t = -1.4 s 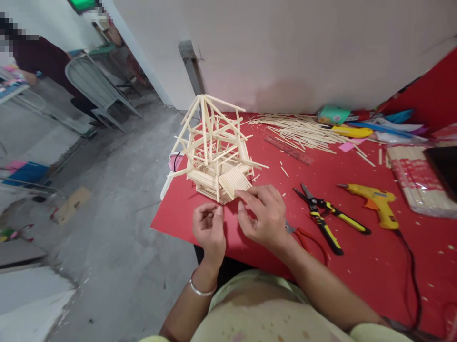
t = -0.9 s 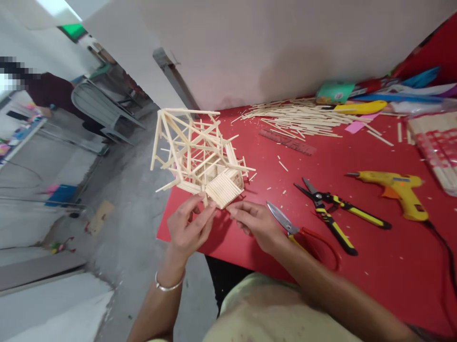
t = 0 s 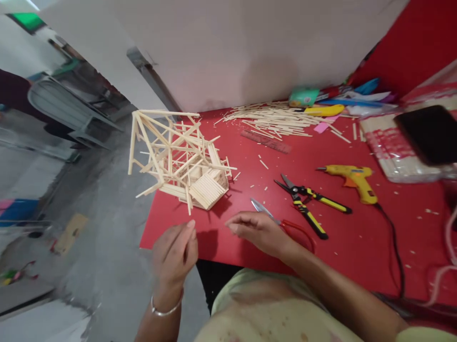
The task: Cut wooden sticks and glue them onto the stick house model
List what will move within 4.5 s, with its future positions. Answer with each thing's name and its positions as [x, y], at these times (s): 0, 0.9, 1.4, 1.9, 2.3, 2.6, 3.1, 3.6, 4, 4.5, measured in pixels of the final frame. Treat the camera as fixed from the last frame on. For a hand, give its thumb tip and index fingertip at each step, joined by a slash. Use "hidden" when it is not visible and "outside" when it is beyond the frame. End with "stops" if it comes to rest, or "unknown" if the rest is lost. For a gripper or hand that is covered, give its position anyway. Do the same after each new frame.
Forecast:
short wooden stick: [264, 164] [264, 164] [251, 183] [233, 210] [206, 209] [199, 206] [243, 173] [250, 174] stops
left hand: [193, 232]/[193, 222] [250, 200]/[254, 199] [247, 210]/[251, 207] [227, 217]/[233, 217] [191, 233]/[187, 223] [188, 219]/[194, 211] [228, 249]/[236, 241] [229, 227]/[233, 230] [224, 216]/[227, 217] [202, 217]/[200, 207]
right hand: [232, 225]/[228, 227] [267, 156]/[269, 156] [264, 167]/[265, 162] [238, 223]/[234, 219] [214, 226]/[208, 222] [208, 220]/[203, 215] [254, 180]/[253, 181] [259, 172]/[260, 175] [252, 183]/[250, 185] [211, 208]/[197, 198]

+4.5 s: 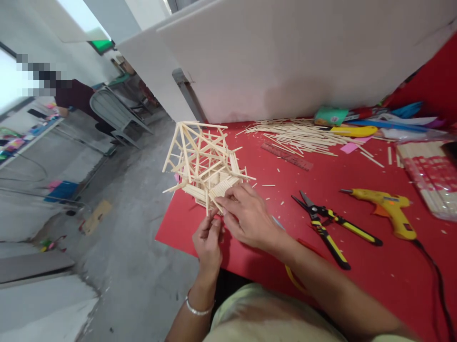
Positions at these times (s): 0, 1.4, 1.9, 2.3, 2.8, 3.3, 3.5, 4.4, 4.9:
left hand: [218, 220]/[216, 210] [207, 217]/[204, 211] unknown
right hand: [229, 212]/[217, 201] [220, 210]/[211, 199] [243, 219]/[236, 208] [271, 230]/[265, 222] [262, 244]/[253, 240] [253, 247]/[245, 246] [237, 233]/[234, 238] [218, 208]/[218, 212] [217, 208]/[218, 213]

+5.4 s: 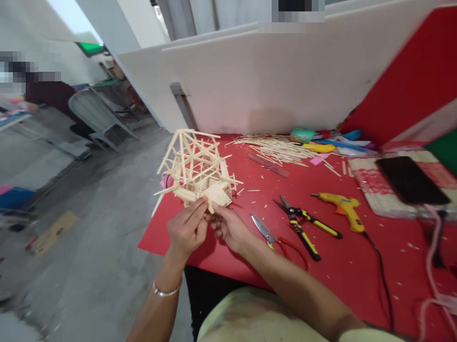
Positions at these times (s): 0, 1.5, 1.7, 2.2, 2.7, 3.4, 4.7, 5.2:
scissors with yellow and red handles: [271, 239] [271, 239] [271, 239] [271, 239] [271, 239] [271, 239] [274, 242] [272, 252]
longer wooden stick: hidden [275, 223] [259, 230] [211, 218] [211, 221] [211, 217] [241, 232] [243, 241]
left hand: [200, 218]/[210, 203] [262, 226]/[262, 222] [255, 241]/[257, 246] [219, 233]/[222, 232] [211, 223]/[217, 222] [212, 220]/[215, 221] [243, 235]/[246, 232] [244, 242]/[249, 241]
right hand: [215, 205]/[209, 213] [290, 216]/[287, 220] [264, 216]/[260, 204] [225, 241]/[220, 233] [216, 237]/[216, 247] [217, 229]/[218, 240] [294, 268]/[283, 241] [267, 275]/[268, 245]

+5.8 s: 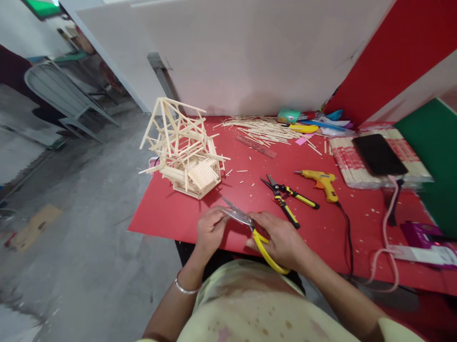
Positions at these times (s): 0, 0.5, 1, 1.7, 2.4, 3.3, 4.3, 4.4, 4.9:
scissors with yellow and red handles: [253, 225] [254, 224] [254, 225] [260, 209] stops
longer wooden stick: [226, 215] [229, 214] [230, 216] [204, 205] [195, 185] stops
left hand: [229, 216]/[235, 218] [230, 215]/[238, 216] [230, 215]/[235, 222] [198, 195]/[201, 194] [195, 187]/[195, 193] stops
right hand: [248, 242]/[247, 217] [249, 241]/[249, 217] [250, 234]/[250, 222] [215, 216]/[213, 219] [203, 196]/[202, 205] [202, 194]/[199, 202] stops

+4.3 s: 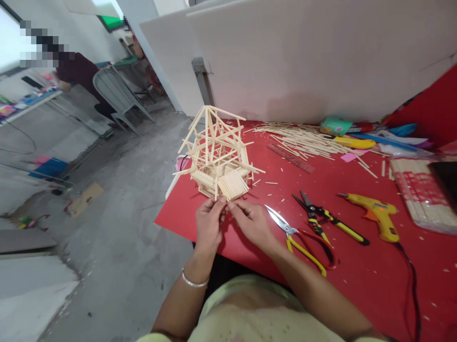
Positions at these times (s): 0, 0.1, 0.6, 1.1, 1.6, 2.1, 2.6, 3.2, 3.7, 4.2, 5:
longer wooden stick: [224, 192] [224, 192] [224, 192] [225, 197] [256, 243] [271, 244] [265, 224] [245, 210] [225, 199] [224, 199] [225, 195]
left hand: [225, 199]/[225, 205] [225, 199]/[224, 205] [225, 199]/[224, 205] [228, 205]/[227, 210] [256, 242]/[257, 234] [271, 246]/[273, 250] [260, 228]/[262, 236] [243, 221]/[246, 224] [227, 213]/[229, 211] [227, 208]/[227, 207] [228, 205]/[228, 207]
right hand: [231, 205]/[229, 216] [232, 205]/[229, 216] [232, 204]/[230, 217] [235, 212]/[234, 224] [264, 246]/[267, 258] [283, 249]/[279, 247] [306, 256]/[303, 238] [295, 249]/[294, 237] [234, 224]/[227, 220] [231, 217]/[230, 221] [233, 210]/[233, 218]

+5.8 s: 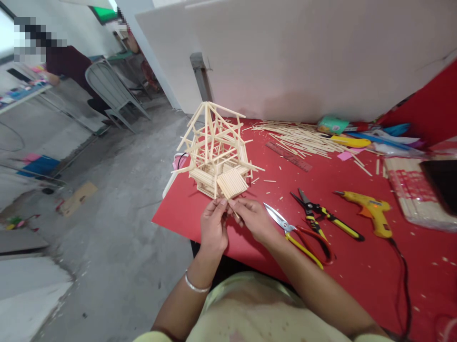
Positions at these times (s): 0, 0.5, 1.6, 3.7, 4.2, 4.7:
black and yellow snips: [312, 211] [312, 211] [312, 211] [321, 237] [298, 225] [301, 225]
longer wooden stick: [224, 191] [223, 191] [235, 215] [280, 198] [290, 202] [301, 207]
left hand: [226, 201]/[226, 204] [226, 202]/[225, 206] [233, 224]/[234, 220] [277, 205]/[278, 213] [283, 210]/[286, 219] [289, 217]/[291, 224]
right hand: [233, 201]/[234, 215] [232, 201]/[233, 214] [245, 228]/[253, 242] [346, 288]/[309, 258] [304, 239]/[307, 211] [308, 240]/[304, 218]

